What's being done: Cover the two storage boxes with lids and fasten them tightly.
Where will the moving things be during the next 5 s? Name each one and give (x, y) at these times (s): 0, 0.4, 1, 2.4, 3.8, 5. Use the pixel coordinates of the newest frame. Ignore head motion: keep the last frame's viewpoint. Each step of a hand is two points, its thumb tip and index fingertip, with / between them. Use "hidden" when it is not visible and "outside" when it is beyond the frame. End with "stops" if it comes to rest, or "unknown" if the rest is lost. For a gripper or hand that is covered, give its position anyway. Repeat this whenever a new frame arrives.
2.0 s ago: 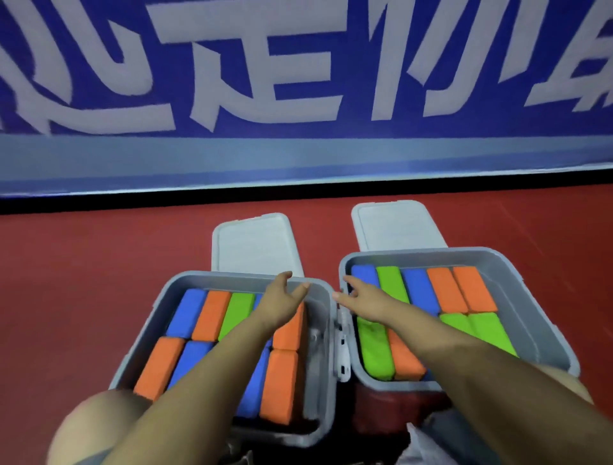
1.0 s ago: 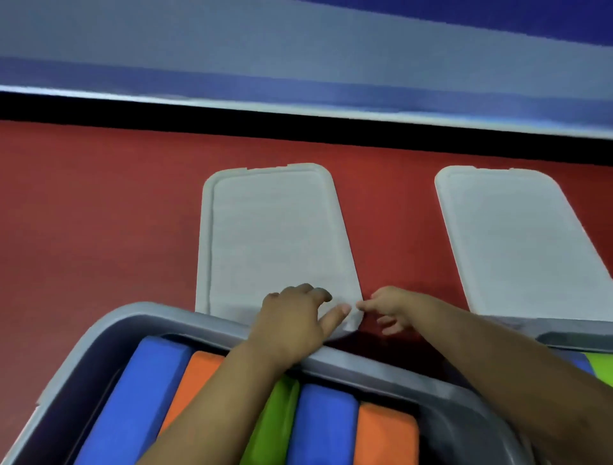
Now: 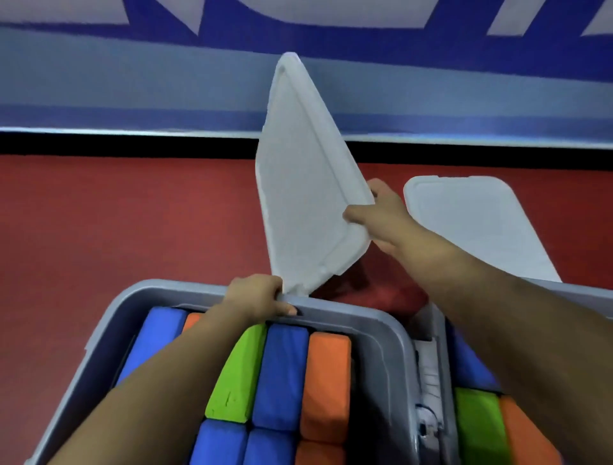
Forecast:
white plastic box lid: (308, 182) (310, 125) (164, 365) (221, 439) (164, 447) (170, 462)
left hand: (298, 307)/(276, 294) (280, 253)/(260, 271) outside outside outside outside
right hand: (345, 215)/(351, 197) (393, 232)/(406, 207) (397, 394)/(387, 277) outside outside outside/(370, 423)

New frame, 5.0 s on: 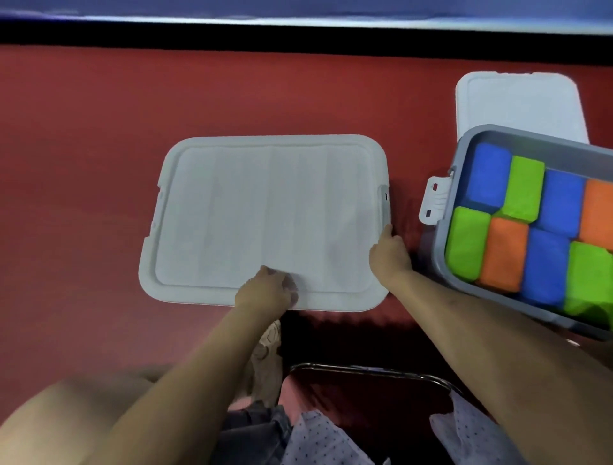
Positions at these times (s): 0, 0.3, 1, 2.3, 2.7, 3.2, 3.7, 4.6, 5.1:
white plastic box lid: (520, 108) (520, 108) (520, 108) (520, 108) (520, 108) (520, 108) (520, 108) (520, 108) (492, 148)
left hand: (287, 288)/(289, 284) (205, 243)/(204, 233) (131, 209)/(155, 223) (162, 219)/(154, 229) (219, 202)/(208, 185) (473, 245)/(439, 205) outside/(595, 161) (494, 132)/(490, 135) (473, 148)/(472, 152)
right hand: (379, 248)/(393, 225) (322, 240)/(317, 203) (247, 245)/(248, 219) (257, 255)/(255, 232) (327, 260)/(333, 231) (580, 302)/(596, 266) outside (562, 123)/(557, 121) (540, 151)/(531, 142)

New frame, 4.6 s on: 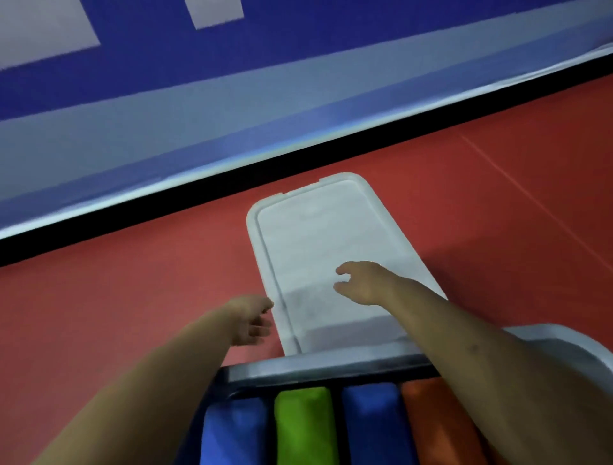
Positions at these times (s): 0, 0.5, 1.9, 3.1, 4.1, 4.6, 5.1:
white plastic box lid: (335, 259) (330, 264) (328, 259) hidden outside outside outside
left hand: (273, 308)/(270, 316) (281, 309)/(279, 318) (275, 293)/(271, 298) unknown
right hand: (336, 280)/(337, 267) (344, 307)/(333, 287) (343, 292)/(345, 280) unknown

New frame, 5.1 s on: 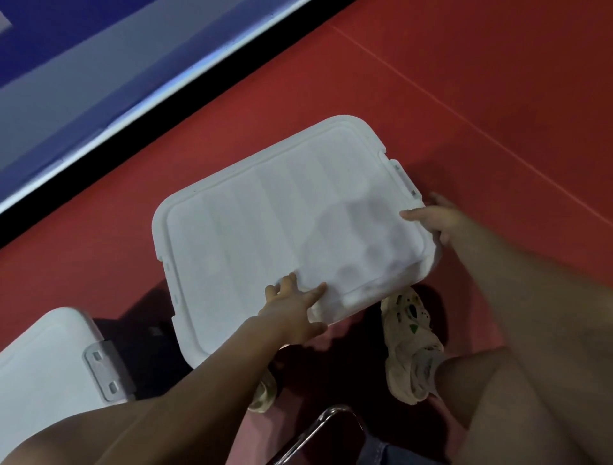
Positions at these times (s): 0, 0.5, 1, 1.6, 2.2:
left hand: (326, 326)/(326, 281) (325, 328)/(326, 280) (305, 316)/(312, 296) (175, 303)/(174, 313) (189, 293)/(188, 305)
right hand: (400, 214)/(431, 196) (399, 212)/(409, 185) (361, 209)/(359, 183) (171, 314)/(173, 271) (174, 310)/(185, 270)

